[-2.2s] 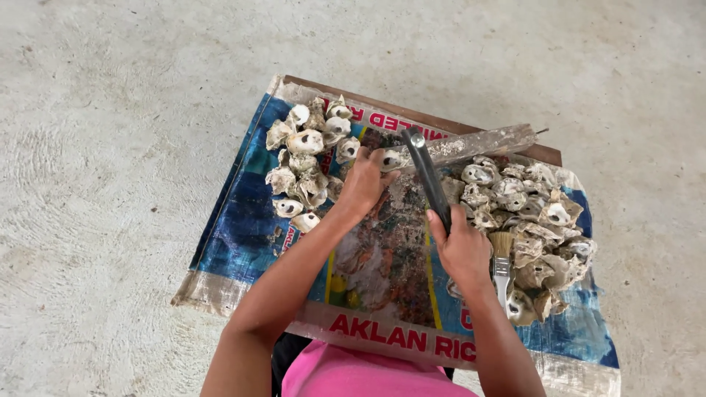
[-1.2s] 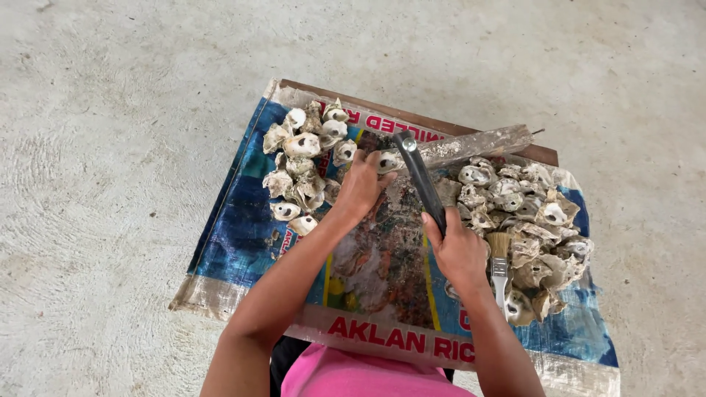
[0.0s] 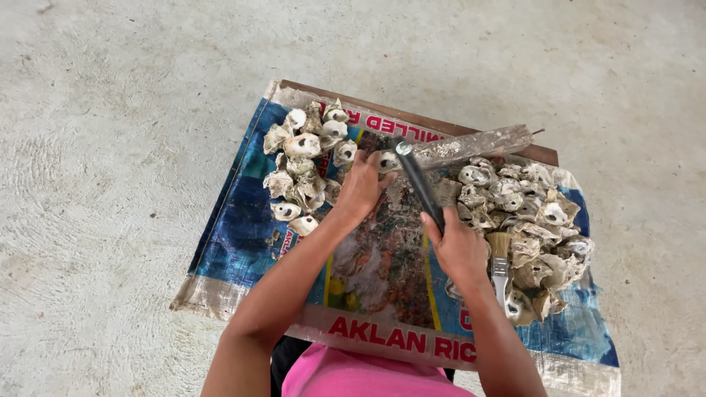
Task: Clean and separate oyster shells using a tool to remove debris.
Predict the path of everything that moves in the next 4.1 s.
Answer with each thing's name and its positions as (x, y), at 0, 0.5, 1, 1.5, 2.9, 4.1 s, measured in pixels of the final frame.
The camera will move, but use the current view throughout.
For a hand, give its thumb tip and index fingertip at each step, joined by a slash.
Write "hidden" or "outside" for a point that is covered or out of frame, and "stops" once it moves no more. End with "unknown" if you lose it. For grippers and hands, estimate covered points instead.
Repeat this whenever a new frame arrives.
black pipe tool with a bolt: (419, 185) (422, 182) (416, 185) (426, 178) (489, 195) (473, 168)
white oyster shell with a dark spot: (387, 162) (390, 161) (385, 160) (392, 161) (465, 261) (466, 287)
left hand: (392, 172)/(379, 153) (396, 174)/(380, 159) (391, 173)/(382, 152) (394, 174)/(381, 154) (421, 211)/(433, 190) (360, 175)/(361, 170)
right hand: (425, 219)/(442, 225) (426, 216)/(444, 218) (423, 217)/(440, 223) (428, 217)/(445, 217) (476, 255)/(485, 254) (461, 207)/(483, 212)

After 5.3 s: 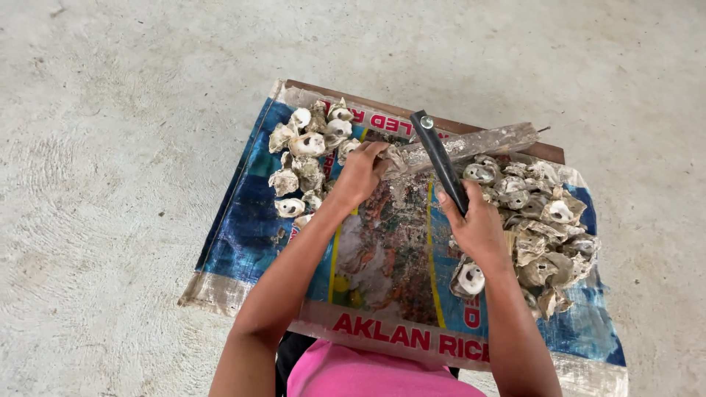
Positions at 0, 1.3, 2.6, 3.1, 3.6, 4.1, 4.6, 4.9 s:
black pipe tool with a bolt: (440, 163) (447, 162) (425, 182) (431, 174) (424, 180) (421, 184) (430, 175) (441, 170)
right hand: (441, 196)/(455, 190) (450, 203)/(462, 192) (431, 214)/(445, 216) (436, 212)/(449, 211) (431, 214)/(443, 217) (427, 222)/(446, 218) (434, 213)/(448, 214) (441, 211)/(456, 215)

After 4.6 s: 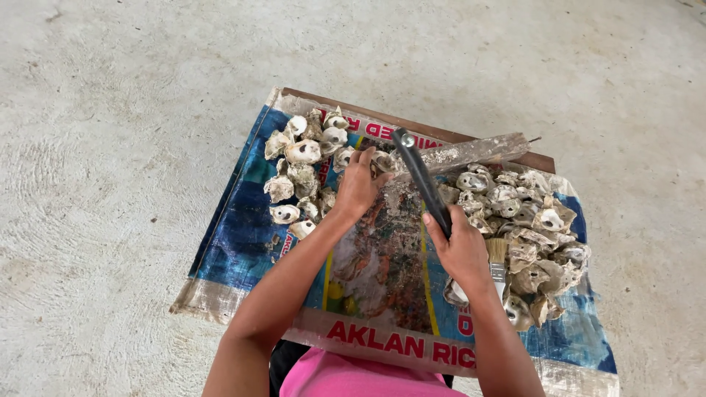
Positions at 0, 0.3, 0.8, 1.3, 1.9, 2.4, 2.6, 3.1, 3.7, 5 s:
black pipe tool with a bolt: (422, 182) (433, 177) (426, 182) (427, 181) (418, 187) (439, 173) (417, 189) (434, 173) (417, 188) (436, 176)

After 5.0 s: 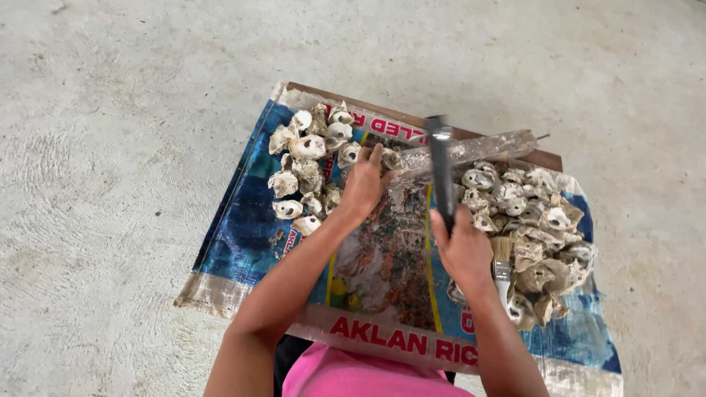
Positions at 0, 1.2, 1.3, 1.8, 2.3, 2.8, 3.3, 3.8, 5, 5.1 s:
black pipe tool with a bolt: (442, 173) (420, 186) (423, 184) (437, 176) (421, 183) (442, 172) (419, 185) (425, 182) (432, 179) (432, 179)
right hand: (435, 216)/(451, 222) (423, 222)/(439, 225) (426, 219)/(442, 223) (435, 217)/(451, 217) (425, 220)/(441, 227) (435, 215)/(448, 218) (421, 223)/(439, 227) (426, 218)/(443, 225) stops

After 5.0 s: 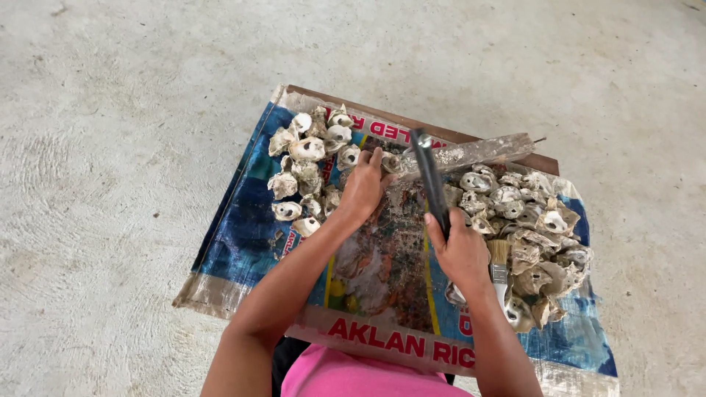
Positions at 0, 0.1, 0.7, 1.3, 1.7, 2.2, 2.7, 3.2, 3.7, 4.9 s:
black pipe tool with a bolt: (431, 182) (431, 182) (447, 175) (424, 185) (431, 181) (429, 182) (422, 187) (451, 175) (433, 180) (419, 187)

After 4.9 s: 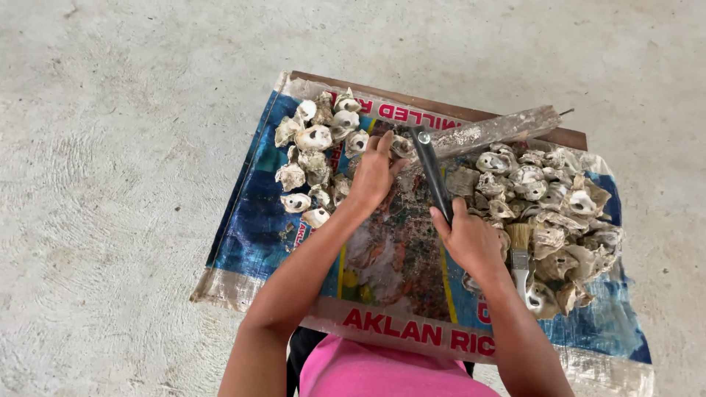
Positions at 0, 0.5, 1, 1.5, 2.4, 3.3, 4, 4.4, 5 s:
black pipe tool with a bolt: (434, 174) (444, 164) (453, 162) (432, 174) (448, 166) (431, 175) (445, 170) (437, 172) (446, 171)

